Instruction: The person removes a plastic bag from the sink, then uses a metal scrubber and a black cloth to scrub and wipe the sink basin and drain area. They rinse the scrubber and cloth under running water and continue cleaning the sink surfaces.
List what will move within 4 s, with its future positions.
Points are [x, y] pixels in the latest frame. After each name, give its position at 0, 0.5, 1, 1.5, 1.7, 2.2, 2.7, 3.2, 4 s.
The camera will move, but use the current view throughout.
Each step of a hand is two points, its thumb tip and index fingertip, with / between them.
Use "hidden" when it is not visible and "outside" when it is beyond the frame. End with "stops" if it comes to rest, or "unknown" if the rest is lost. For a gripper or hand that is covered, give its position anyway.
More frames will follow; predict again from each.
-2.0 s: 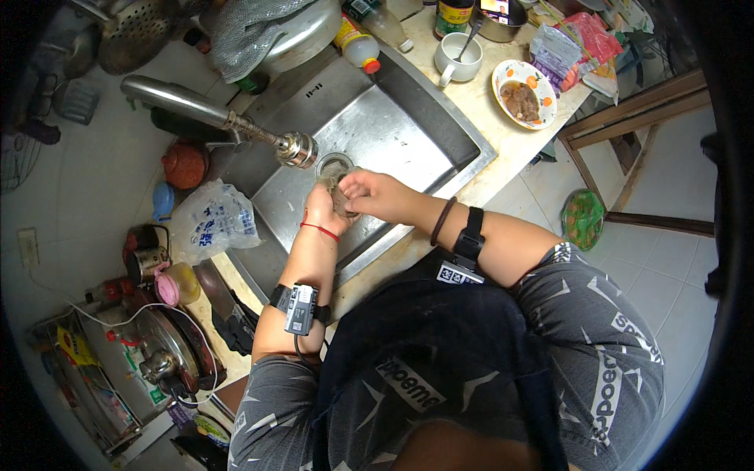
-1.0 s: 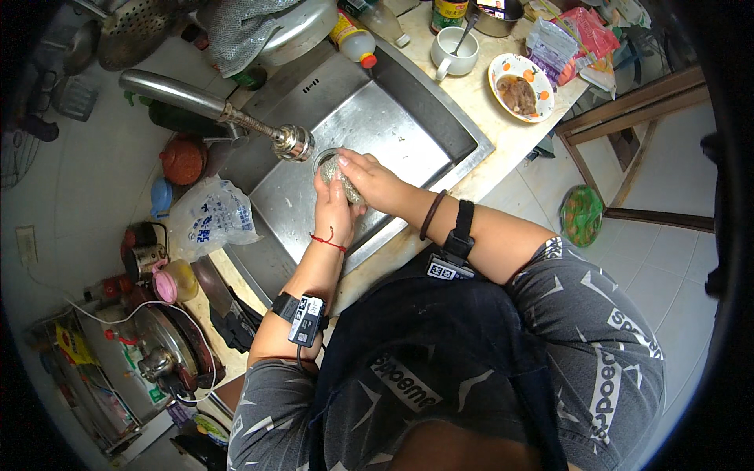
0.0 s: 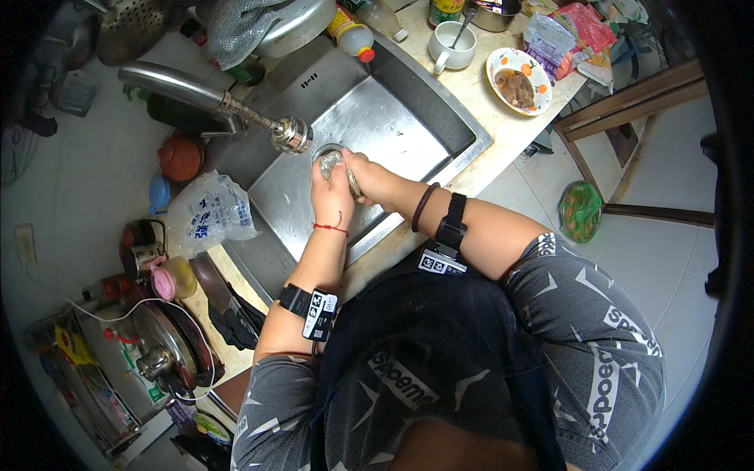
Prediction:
metal drain strainer cup: [355, 185] [360, 169] [361, 178] hidden hidden hidden hidden hidden [355, 190]
silvery mesh scrubbing cloth: [335, 166] [353, 183] [344, 164] [356, 181] [354, 183] [354, 175] [351, 186] [352, 185] [341, 189]
left hand: [331, 163]/[327, 161] [358, 189]/[340, 155] [353, 162]/[341, 151] [368, 202]/[356, 165] [366, 196]/[352, 166] [350, 173]/[346, 154] [362, 190]/[350, 165] [361, 190]/[344, 165] [341, 182]/[358, 178]
right hand: [344, 151]/[340, 166] [361, 145]/[341, 168] [354, 143]/[341, 179] [353, 154]/[355, 181] [351, 158]/[351, 184] [355, 155]/[343, 179] [349, 163]/[362, 175] [347, 162]/[356, 173] [351, 214]/[352, 169]

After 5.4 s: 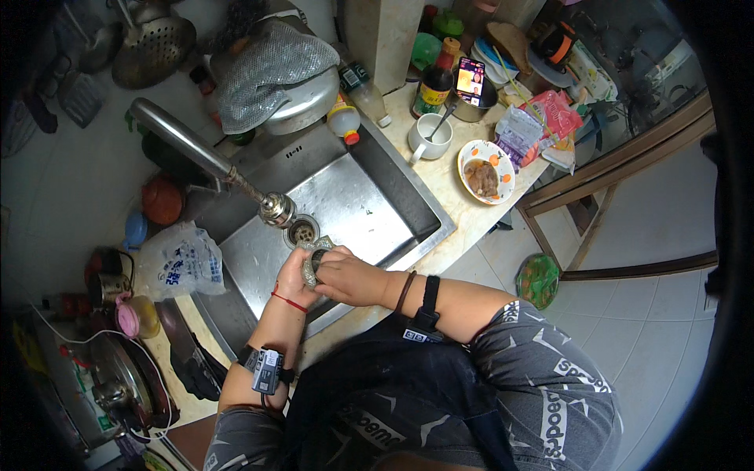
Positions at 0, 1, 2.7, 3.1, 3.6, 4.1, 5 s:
metal drain strainer cup: [318, 261] [320, 271] [335, 249] [346, 263] [335, 257] [350, 229] [337, 245]
silvery mesh scrubbing cloth: [310, 261] [308, 270] [314, 254] [326, 250] [312, 251] [310, 242] [327, 248]
left hand: [308, 250]/[326, 248] [310, 249]/[331, 252] [304, 242]/[314, 237] [335, 251]/[320, 236] [298, 240]/[311, 243] [309, 241]/[307, 233] [328, 250]/[320, 246]
right hand: [320, 291]/[326, 285] [338, 294]/[335, 291] [345, 235]/[324, 238] [342, 239]/[331, 248] [345, 240]/[336, 248] [360, 228]/[345, 235] [344, 222]/[334, 239]

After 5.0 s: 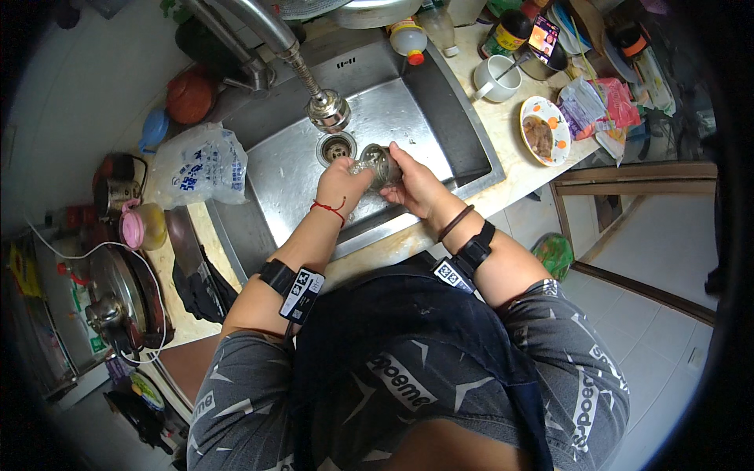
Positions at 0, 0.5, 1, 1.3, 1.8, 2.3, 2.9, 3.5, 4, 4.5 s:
metal drain strainer cup: [379, 166] [391, 161] [398, 159] [450, 170] [453, 186] stops
silvery mesh scrubbing cloth: [365, 168] [311, 187] [316, 197] [309, 183] [330, 138] [331, 154] stops
left hand: [367, 171]/[358, 166] [311, 187]/[303, 182] [314, 197]/[307, 187] [308, 194]/[310, 186] [335, 170]/[331, 153] [331, 189]/[334, 162] [342, 190]/[338, 168] [335, 159]/[325, 155] [329, 176]/[331, 167] [329, 172]/[336, 160]
right hand: [392, 143]/[377, 160] [398, 141]/[389, 156] [406, 138]/[396, 149] [447, 175]/[457, 149] [444, 201]/[459, 165] stops

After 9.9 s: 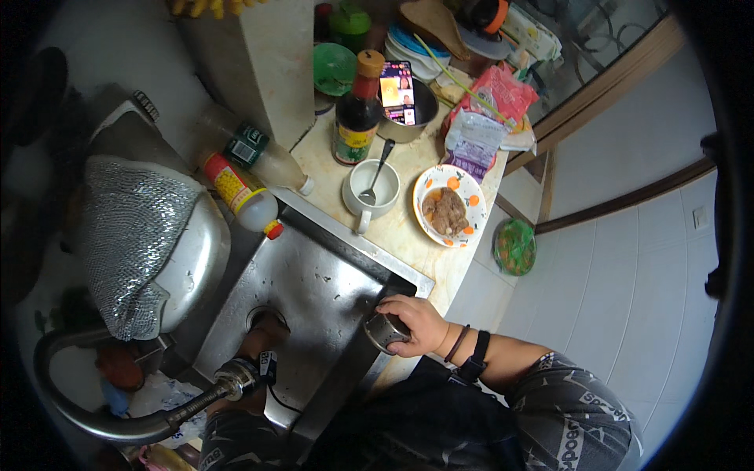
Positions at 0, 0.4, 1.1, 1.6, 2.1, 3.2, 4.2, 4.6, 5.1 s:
silvery mesh scrubbing cloth: hidden hidden hidden hidden hidden [259, 346] [268, 371] [264, 318] [267, 332]
left hand: [277, 326]/[269, 322] [273, 324]/[265, 321] [270, 319]/[263, 318] [274, 314]/[266, 314] [258, 295]/[272, 294] [259, 353]/[256, 339] [265, 376]/[255, 359] [273, 336]/[263, 320] [282, 342]/[271, 329]
right hand: [389, 348]/[380, 309] [387, 348]/[380, 309] [386, 350]/[377, 314] [386, 353]/[374, 319] [388, 352]/[376, 313] [391, 342]/[382, 305] [386, 325]/[379, 296] [390, 334]/[382, 301] [391, 344]/[383, 304]

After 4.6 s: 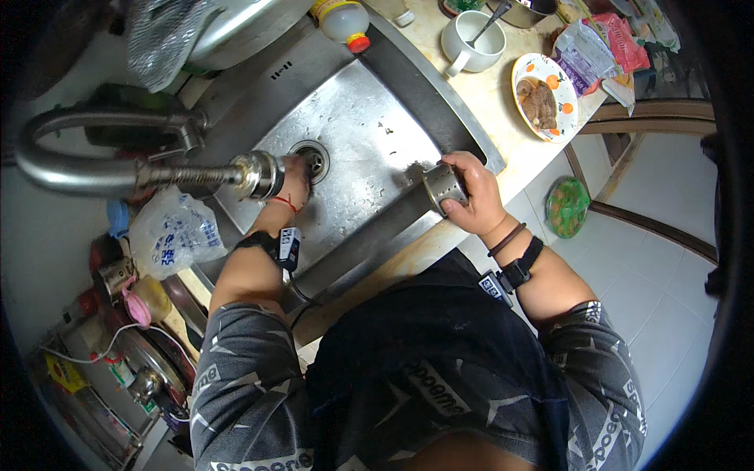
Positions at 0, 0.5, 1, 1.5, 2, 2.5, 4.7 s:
metal drain strainer cup: [444, 187] [444, 194] [442, 194] [442, 187] [408, 172] [401, 193] hidden
silvery mesh scrubbing cloth: [306, 159] [305, 175] [304, 191] [303, 205] [296, 211] [298, 217] [353, 177]
left hand: [309, 180]/[305, 161] [316, 190]/[310, 175] [316, 175]/[312, 166] [298, 200]/[298, 193] [279, 212]/[283, 200] [281, 218]/[280, 207] [83, 92]/[90, 92]
right hand: [441, 201]/[447, 160] [439, 212]/[447, 164] [438, 212]/[446, 165] [438, 203]/[445, 160] [413, 184]/[409, 152] [334, 203]/[340, 158] [364, 174]/[353, 169]

